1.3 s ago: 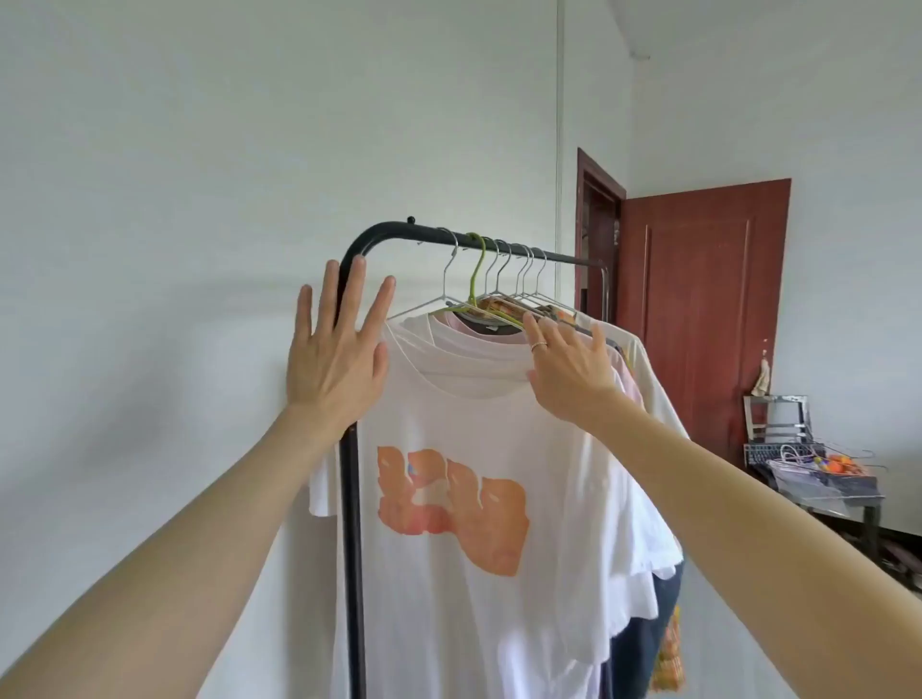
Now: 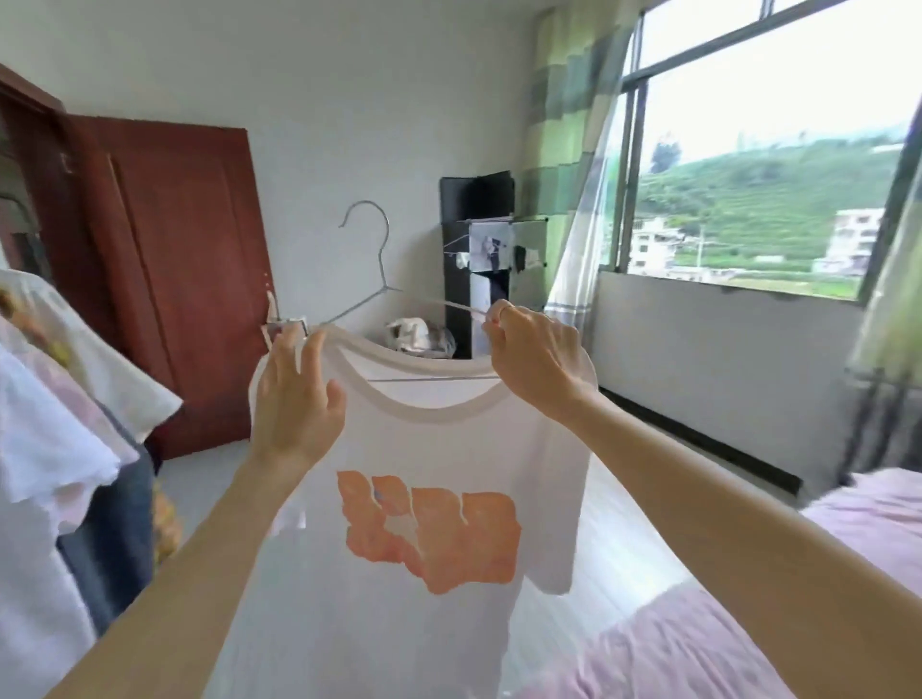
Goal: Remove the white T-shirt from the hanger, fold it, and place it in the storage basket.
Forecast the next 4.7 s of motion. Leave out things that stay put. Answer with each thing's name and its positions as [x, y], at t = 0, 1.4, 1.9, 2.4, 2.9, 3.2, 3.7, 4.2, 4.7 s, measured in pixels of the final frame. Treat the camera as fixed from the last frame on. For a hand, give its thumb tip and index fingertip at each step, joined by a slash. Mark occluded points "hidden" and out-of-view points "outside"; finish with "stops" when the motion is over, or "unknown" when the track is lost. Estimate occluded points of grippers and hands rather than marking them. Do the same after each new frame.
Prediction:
white T-shirt with orange print: [411, 555] outside outside outside outside outside outside outside outside
thin metal wire hanger: [392, 317] outside outside outside outside outside outside outside outside
left hand: [326, 386]/[316, 337] outside outside outside outside outside outside outside outside
right hand: [495, 311]/[493, 319] outside outside outside outside outside outside outside outside

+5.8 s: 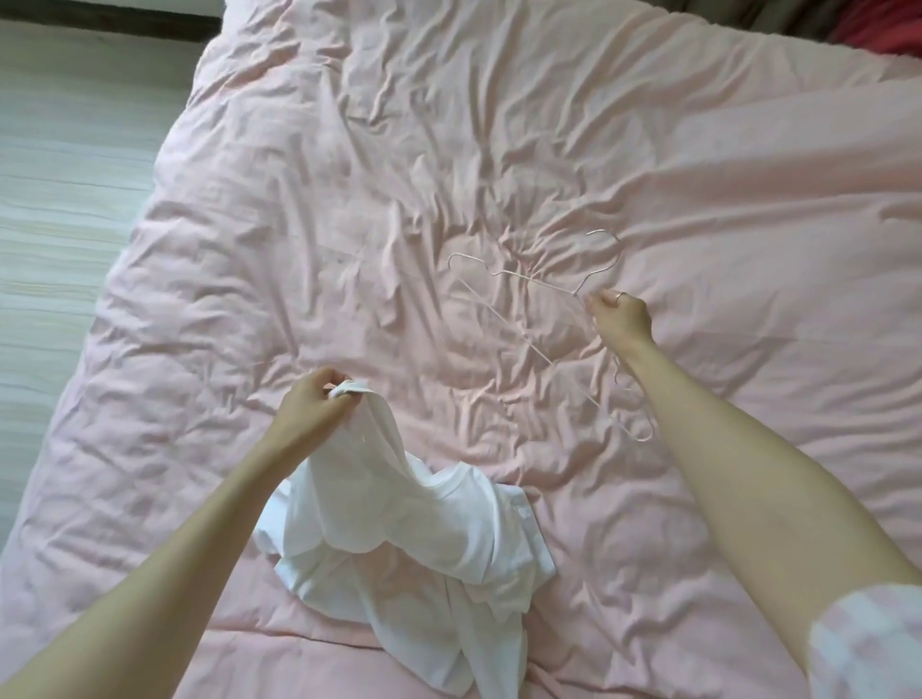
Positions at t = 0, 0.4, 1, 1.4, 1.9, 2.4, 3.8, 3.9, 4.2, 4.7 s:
white T-shirt with orange print: [421, 536] [412, 543] [399, 610] [374, 632] [386, 597] outside outside outside outside outside
thin metal wire hanger: [565, 320] [538, 327] stops
left hand: [355, 394]/[359, 395] [357, 400]/[359, 394] [241, 516]/[259, 489] [153, 563]/[174, 540] [217, 445]/[197, 442] [8, 561]/[71, 474] [80, 591]/[57, 599] [52, 591]/[66, 593] outside outside
right hand: [582, 294]/[583, 307] [482, 413]/[489, 408] [449, 478]/[484, 451] [383, 509]/[394, 497] [495, 457]/[490, 486] [513, 490]/[559, 512] [520, 624]/[596, 537] [560, 644]/[604, 600] outside outside

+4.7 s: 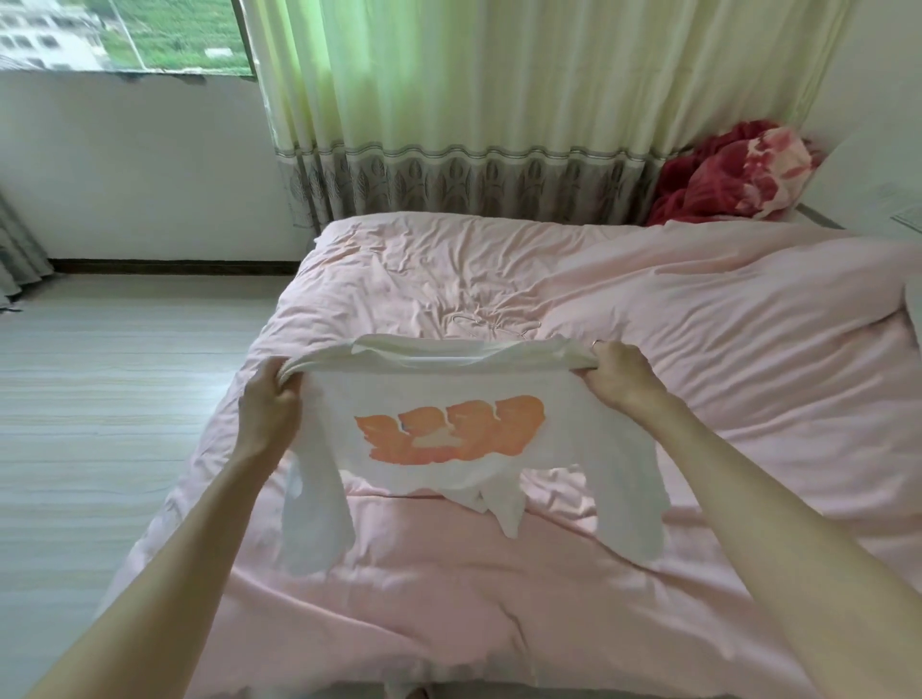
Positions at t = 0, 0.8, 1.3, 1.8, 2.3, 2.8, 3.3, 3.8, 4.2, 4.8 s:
white T-shirt with orange print: [461, 440] [481, 492] [448, 449] [443, 462] [443, 474] [452, 499] [460, 502] [449, 480] [457, 491] [454, 483]
left hand: [289, 370]/[300, 371] [312, 294]/[319, 304] [361, 339]/[360, 337] [362, 342]/[359, 348] [375, 368]/[365, 377] [353, 401]/[341, 422] [288, 404]/[280, 420] [284, 431]/[287, 428] [255, 408]/[261, 428] [298, 430]/[295, 443]
right hand: [575, 361]/[587, 366] [594, 301]/[618, 314] [519, 341]/[528, 347] [491, 342]/[493, 341] [493, 361]/[502, 363] [422, 395]/[423, 390] [387, 436]/[392, 420] [347, 433]/[353, 418] [344, 435]/[350, 419] [337, 449]/[339, 431]

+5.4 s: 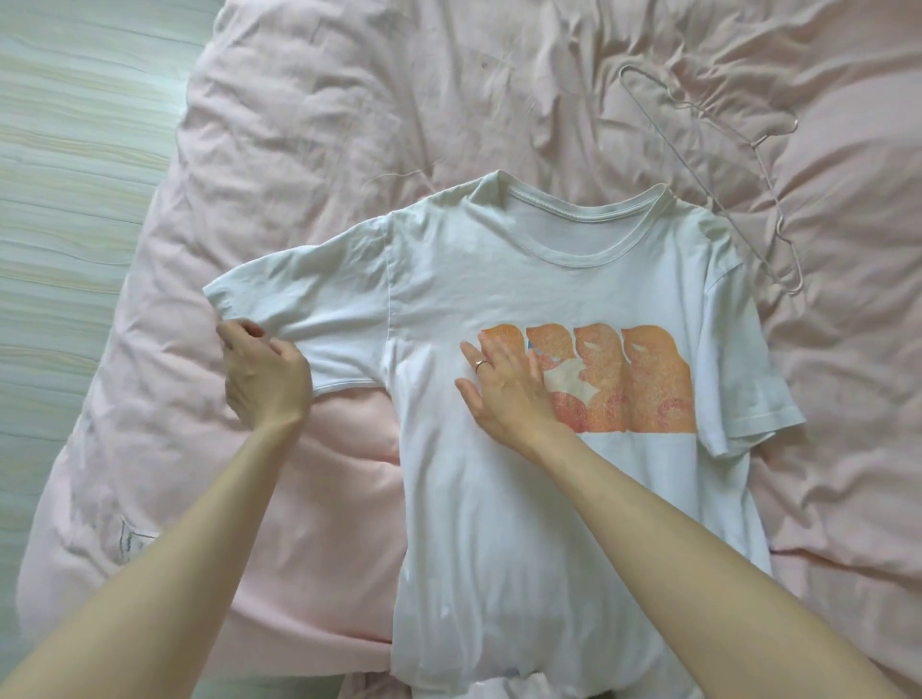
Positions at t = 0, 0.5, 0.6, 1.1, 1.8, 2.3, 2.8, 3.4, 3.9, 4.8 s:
white T-shirt with orange print: [562, 440] [555, 444] [553, 441] [629, 440] [619, 437] [614, 440] [616, 458] [610, 489] [685, 569] [695, 584]
left hand: [264, 347]/[250, 333] [605, 378]/[595, 368] [656, 380]/[637, 367] [746, 377]/[720, 347] [777, 416]/[731, 369] [753, 427]/[760, 378] [707, 527]/[720, 505] [677, 651]/[682, 627] outside/[742, 664] outside
right hand: [460, 375]/[463, 338] [758, 383]/[779, 372] [769, 386]/[780, 394] [898, 324]/outside [808, 378]/[825, 383] [853, 392]/[846, 400] [783, 534]/[783, 556] [748, 649]/[733, 644] outside outside

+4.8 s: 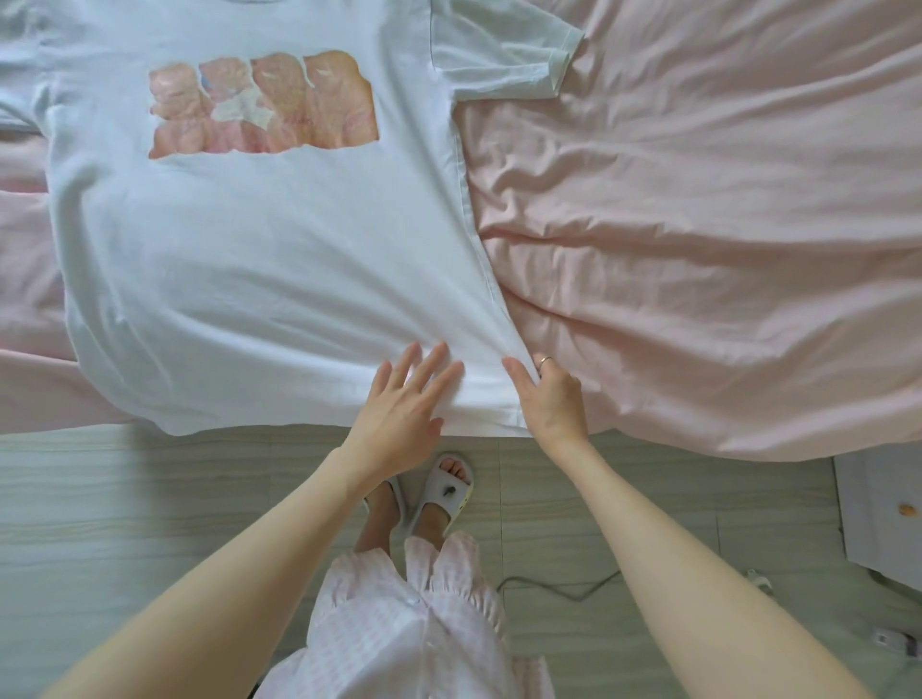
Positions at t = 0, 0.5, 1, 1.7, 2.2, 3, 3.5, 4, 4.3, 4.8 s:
white T-shirt with orange print: [267, 187] [263, 197] [242, 195] [184, 205] [258, 207] [279, 217] [291, 205] [290, 197] [290, 197] [269, 177]
left hand: [427, 425]/[456, 364] [393, 437]/[414, 429] [35, 395]/[45, 355] [9, 349]/[33, 361] [132, 457]/[139, 439] [126, 476]/[126, 472] [133, 484]/[138, 465] [15, 301]/[22, 286] outside outside
right hand: [508, 354]/[525, 386] [541, 393]/[548, 386] [278, 378]/[280, 337] [270, 385]/[270, 335] [320, 406]/[336, 394] [515, 390]/[529, 399] [481, 354]/[502, 340] [221, 242]/[240, 222] [82, 156]/[111, 130] [38, 139]/[64, 112]

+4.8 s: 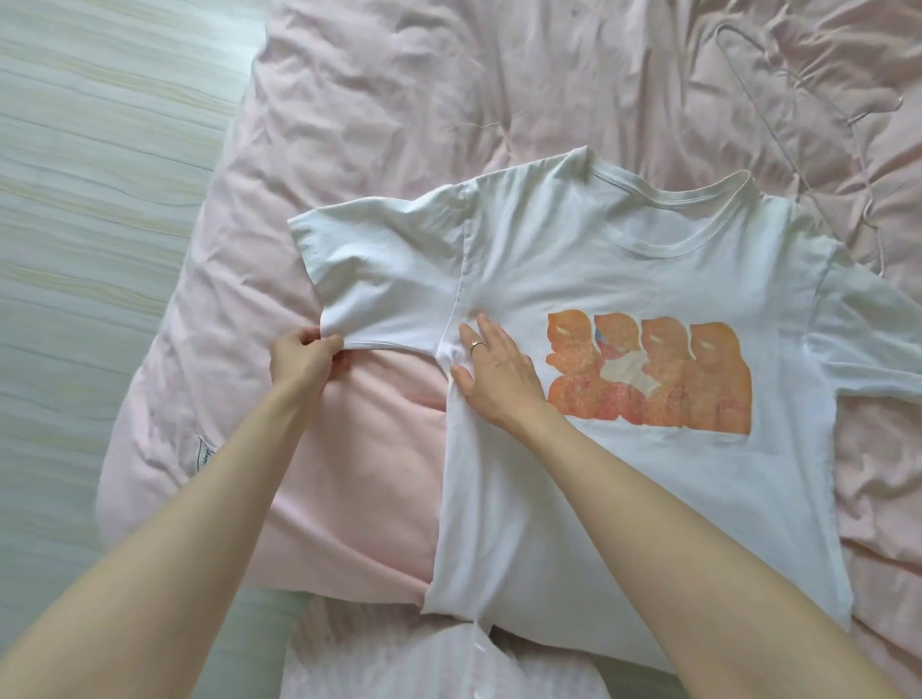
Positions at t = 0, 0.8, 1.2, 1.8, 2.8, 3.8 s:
white T-shirt with orange print: [634, 425] [639, 420] [640, 412] [633, 404] [628, 424] [585, 417]
left hand: [338, 347]/[339, 337] [511, 321]/[517, 315] [474, 322]/[468, 328] [471, 310]/[454, 342] [553, 329]/[559, 289] [731, 372]/[729, 336]
right hand: [455, 359]/[464, 319] [632, 270]/[611, 292] [484, 191]/[505, 224] [495, 199]/[517, 222] [578, 323]/[582, 325] [898, 353]/[870, 363]

